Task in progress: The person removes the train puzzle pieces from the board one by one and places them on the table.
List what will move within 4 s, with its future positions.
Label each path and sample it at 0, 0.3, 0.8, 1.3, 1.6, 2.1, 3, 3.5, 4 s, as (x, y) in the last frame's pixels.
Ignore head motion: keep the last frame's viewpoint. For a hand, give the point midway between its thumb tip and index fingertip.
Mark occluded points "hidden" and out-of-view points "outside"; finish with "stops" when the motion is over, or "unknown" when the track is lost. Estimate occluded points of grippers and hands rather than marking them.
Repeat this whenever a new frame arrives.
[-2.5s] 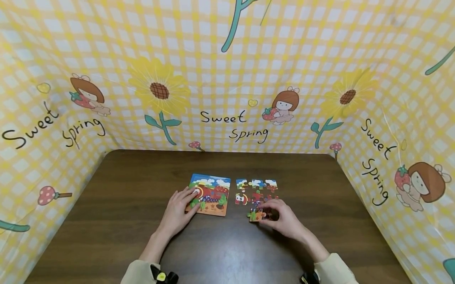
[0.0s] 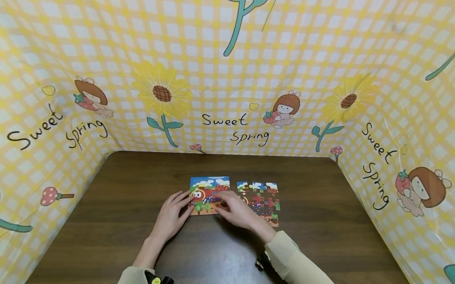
puzzle corner piece with green tree: (198, 208) (198, 208) (198, 208) (198, 206) (198, 206) (211, 206) (242, 218) stops
right hand: (206, 200) (196, 202) (195, 203) (193, 204) (193, 203) (206, 202) (235, 215) stops

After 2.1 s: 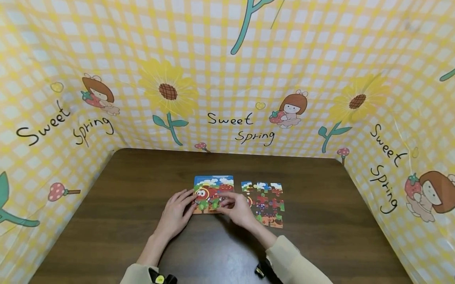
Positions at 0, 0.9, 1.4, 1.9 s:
puzzle corner piece with green tree: (215, 205) (246, 218) stops
right hand: (210, 201) (239, 215) stops

